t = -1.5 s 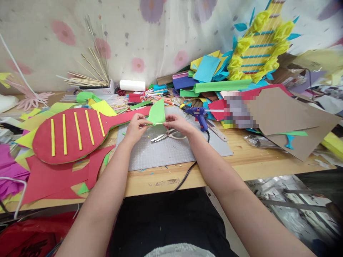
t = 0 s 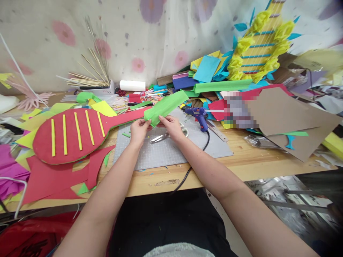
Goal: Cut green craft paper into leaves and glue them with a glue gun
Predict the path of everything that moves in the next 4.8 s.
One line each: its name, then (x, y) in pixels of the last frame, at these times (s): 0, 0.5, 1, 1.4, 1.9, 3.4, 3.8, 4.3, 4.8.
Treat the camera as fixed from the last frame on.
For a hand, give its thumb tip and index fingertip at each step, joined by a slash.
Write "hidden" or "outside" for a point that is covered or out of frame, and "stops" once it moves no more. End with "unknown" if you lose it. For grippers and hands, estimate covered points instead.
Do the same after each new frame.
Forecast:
green craft paper sheet: (165, 107) (163, 114) (161, 109) (155, 105) (158, 102) (159, 116) (150, 119) (156, 119) (157, 121)
right hand: (156, 115)/(158, 121) (150, 127)/(155, 121) (151, 125)/(157, 122) (154, 121)/(155, 122) (155, 121)/(154, 124) (150, 118)/(154, 124) (146, 115)/(153, 120) unknown

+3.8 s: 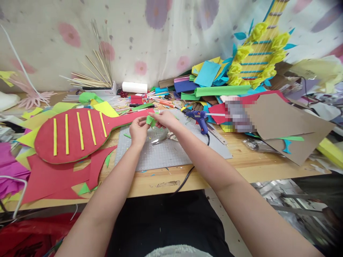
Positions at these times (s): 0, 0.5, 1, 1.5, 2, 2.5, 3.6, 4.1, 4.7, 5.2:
green craft paper sheet: (152, 120) (158, 121) (159, 123) (152, 114) (152, 112) (151, 113) (149, 113) (142, 109) stops
white-handled scissors: (168, 136) (168, 136) (168, 136) (168, 136) (168, 136) (168, 136) (167, 135) (166, 128) (153, 129) (157, 129)
left hand: (152, 121)/(147, 117) (153, 124)/(148, 119) (153, 123)/(148, 120) (144, 120)/(141, 118) (145, 120)/(142, 119) (145, 119)/(141, 119) (141, 118)/(138, 117) (139, 118)/(137, 117) (141, 120)/(142, 119) (139, 118)/(137, 117)

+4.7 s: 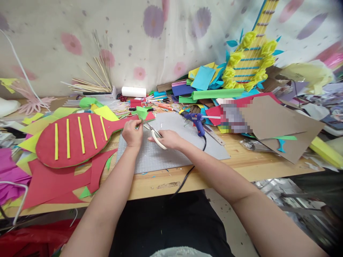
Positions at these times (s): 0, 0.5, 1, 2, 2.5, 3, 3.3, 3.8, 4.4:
green craft paper sheet: (141, 113) (141, 112) (142, 114) (153, 120) (153, 121) (148, 121) (149, 122) (153, 121) (155, 123)
white-handled scissors: (153, 132) (157, 132) (168, 131) (171, 132) (170, 133) (172, 126) (161, 122) stops
left hand: (141, 123)/(142, 123) (139, 122)/(138, 121) (137, 121)/(135, 121) (144, 123)/(142, 121) (146, 122)/(143, 121) (145, 122)/(142, 122) (147, 123)/(144, 122) (149, 124)/(147, 122) (151, 125)/(148, 122)
right hand: (147, 138)/(158, 140) (153, 137)/(162, 140) (173, 137)/(176, 132) (178, 139)/(177, 133) (178, 137)/(178, 133) (178, 135)/(177, 133) (163, 129)/(166, 120) (163, 131)/(167, 122) (165, 128)/(170, 123)

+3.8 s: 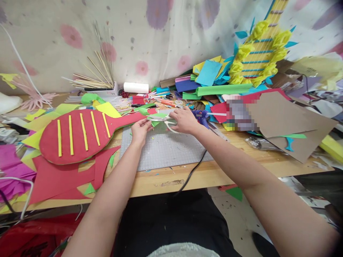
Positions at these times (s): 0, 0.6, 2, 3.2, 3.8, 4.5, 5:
green craft paper sheet: (156, 118) (158, 120) (146, 113) (155, 116) (152, 117) (152, 117) (148, 116)
white-handled scissors: (165, 120) (167, 121) (176, 133) stops
blue hot glue gun: (200, 116) (200, 116) (200, 116) (202, 113) (170, 120) (186, 113) (196, 114)
left hand: (152, 121)/(150, 119) (154, 122)/(151, 119) (151, 120)/(147, 118) (145, 118)/(142, 117) (147, 118)/(144, 118) (145, 118)/(142, 118) (144, 120)/(141, 119)
right hand: (167, 129)/(170, 119) (169, 125)/(173, 120) (150, 116)/(149, 117) (197, 115)/(199, 116) (166, 126)/(166, 123) (179, 118)/(181, 118) (193, 123)/(202, 118)

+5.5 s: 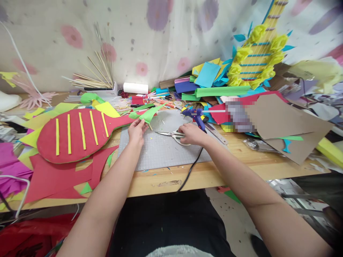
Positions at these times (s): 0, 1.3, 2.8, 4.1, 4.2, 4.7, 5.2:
green craft paper sheet: (149, 114) (147, 117) (155, 110) stops
white-handled scissors: (174, 134) (162, 124) (163, 125) (171, 125) (171, 125) (173, 126) (173, 122)
left hand: (144, 119)/(142, 120) (146, 121)/(144, 120) (147, 118)/(144, 118) (158, 125)/(149, 112) stops
right hand: (182, 139)/(180, 134) (157, 128)/(168, 132) (163, 130)/(169, 126) (170, 132)/(178, 129) (170, 131)/(179, 129) (172, 134)/(178, 129) (171, 130)/(179, 127)

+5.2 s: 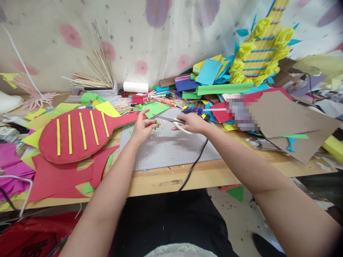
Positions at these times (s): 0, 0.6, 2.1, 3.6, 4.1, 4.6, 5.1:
left hand: (158, 125)/(150, 111) (157, 123)/(146, 115) (157, 125)/(146, 116) (154, 122)/(142, 120) (154, 123)/(141, 120) (154, 123)/(140, 121) (150, 121)/(137, 121)
right hand: (172, 129)/(179, 126) (170, 127)/(176, 122) (170, 127)/(177, 123) (156, 127)/(158, 127) (156, 126)/(156, 128) (156, 126)/(156, 129) (197, 121)/(203, 122)

